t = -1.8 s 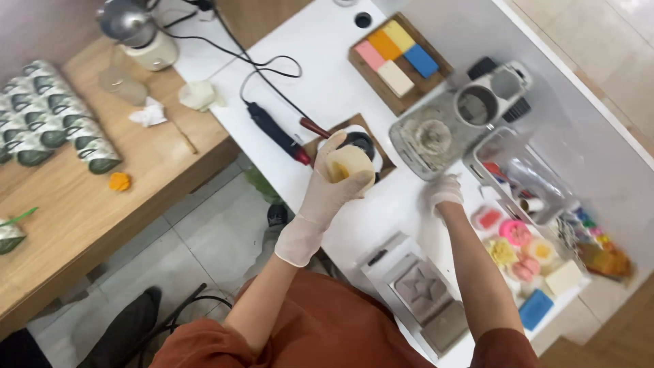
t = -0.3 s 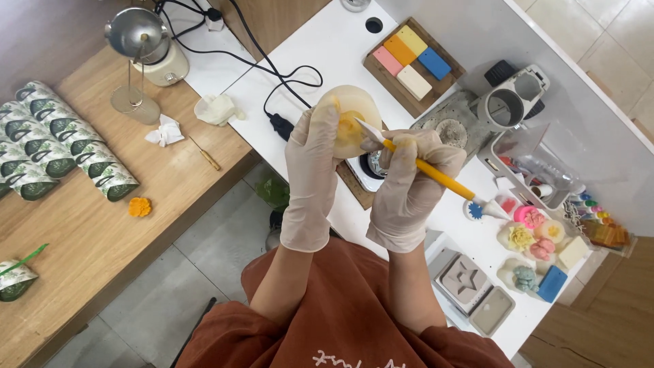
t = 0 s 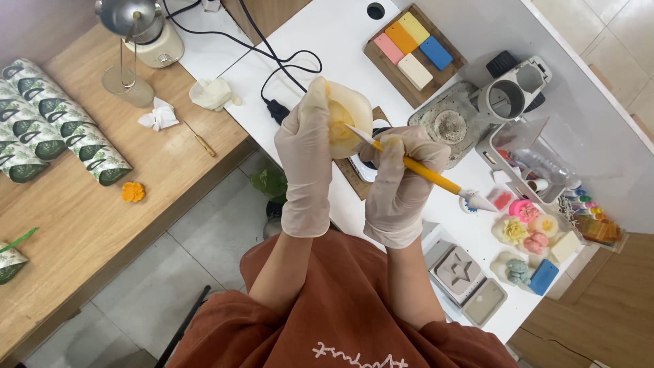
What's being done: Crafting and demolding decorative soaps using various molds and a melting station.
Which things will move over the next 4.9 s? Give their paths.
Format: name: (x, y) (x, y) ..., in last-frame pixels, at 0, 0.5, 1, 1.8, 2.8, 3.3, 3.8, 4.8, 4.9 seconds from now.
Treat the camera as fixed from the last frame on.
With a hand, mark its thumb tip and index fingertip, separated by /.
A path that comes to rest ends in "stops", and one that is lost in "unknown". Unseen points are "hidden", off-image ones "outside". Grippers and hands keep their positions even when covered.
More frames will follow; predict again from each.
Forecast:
translucent silicone flower mold: (343, 121) (317, 127) (271, 129) (148, 195) (131, 228) (135, 213) (224, 172) (386, 139) (389, 138)
yellow-handled craft knife: (421, 169) (385, 163) (317, 134) (108, 111) (109, 82) (137, 148) (294, 196) (397, 163) (408, 161)
small clear cup: (129, 86) (129, 86) (129, 86) (129, 86) (115, 92) (123, 154) (278, 192) (389, 166) (397, 158)
left hand: (315, 92)/(331, 90) (290, 106)/(305, 105) (247, 113)/(260, 112) (123, 180)/(143, 182) (103, 221)/(120, 217) (110, 200)/(127, 202) (210, 153)/(217, 159) (389, 116)/(388, 130) (392, 115)/(391, 129)
right hand: (391, 143)/(401, 150) (360, 145)/(365, 150) (290, 125)/(295, 129) (98, 120)/(95, 103) (122, 86)/(101, 76) (145, 171)/(118, 139) (281, 215)/(290, 182) (401, 167)/(407, 152) (408, 161)/(414, 149)

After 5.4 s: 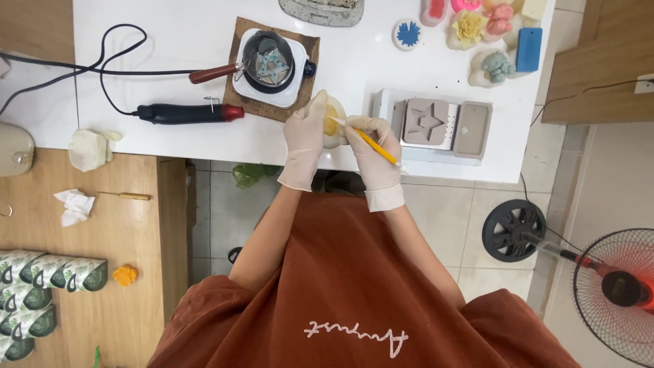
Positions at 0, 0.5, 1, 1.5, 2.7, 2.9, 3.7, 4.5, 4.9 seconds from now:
translucent silicone flower mold: (330, 121) (337, 115) (344, 106) (346, 103) (343, 107) (337, 114) (343, 122) (344, 129) (314, 119)
yellow-handled craft knife: (372, 143) (368, 138) (379, 126) (383, 122) (386, 135) (394, 146) (396, 150) stops
left hand: (321, 95)/(328, 99) (329, 94)/(336, 100) (341, 85)/(347, 90) (343, 87)/(346, 83) (347, 110)/(342, 98) (346, 127)/(340, 106) (355, 140)/(341, 95) (355, 141)/(337, 100) (310, 114)/(308, 96)
right hand: (347, 127)/(353, 127) (348, 124)/(351, 128) (356, 115)/(360, 118) (360, 112)/(364, 115) (363, 125)/(367, 128) (372, 136)/(373, 138) (375, 138)/(376, 139) (380, 136)/(381, 138) (380, 133)/(377, 134)

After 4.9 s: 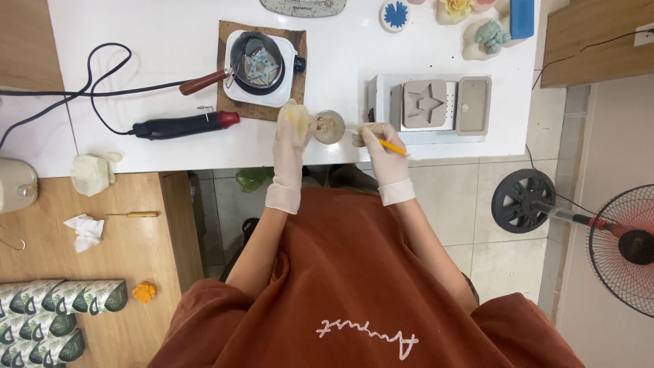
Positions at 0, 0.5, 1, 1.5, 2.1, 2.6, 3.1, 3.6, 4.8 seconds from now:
translucent silicone flower mold: (296, 123) (309, 124) (327, 129) (330, 132) (331, 138) (334, 140) (331, 127) (336, 131) (327, 135)
yellow-handled craft knife: (386, 144) (381, 135) (362, 131) (363, 128) (368, 127) (373, 125) (383, 124) (404, 143) (377, 134)
left hand: (291, 119)/(289, 99) (286, 110)/(318, 106) (308, 106)/(336, 121) (314, 104)/(334, 133) (324, 106)/(338, 134) (329, 110)/(338, 137) (334, 114)/(335, 117) (334, 147)/(346, 109) (307, 116)/(333, 115)
right hand: (365, 131)/(363, 131) (361, 128)/(358, 123) (341, 129)/(346, 125) (342, 131)/(346, 131) (344, 133)/(345, 138) (349, 132)/(348, 138) (358, 125)/(356, 129) (379, 144)/(374, 145) (350, 131)/(351, 131)

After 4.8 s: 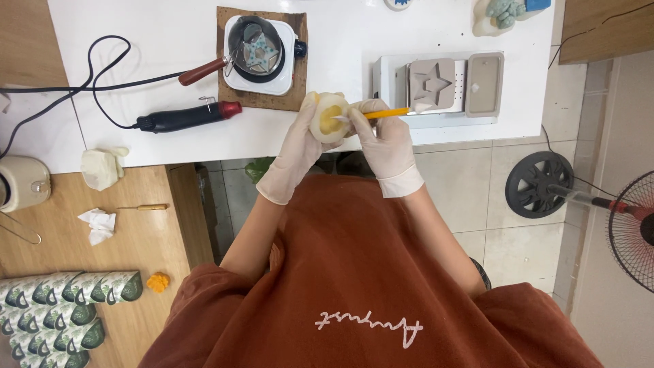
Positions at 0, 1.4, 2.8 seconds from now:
translucent silicone flower mold: (329, 118) (327, 121) (311, 115)
left hand: (306, 99)/(335, 97) (316, 90)/(330, 122) (289, 92)/(319, 107)

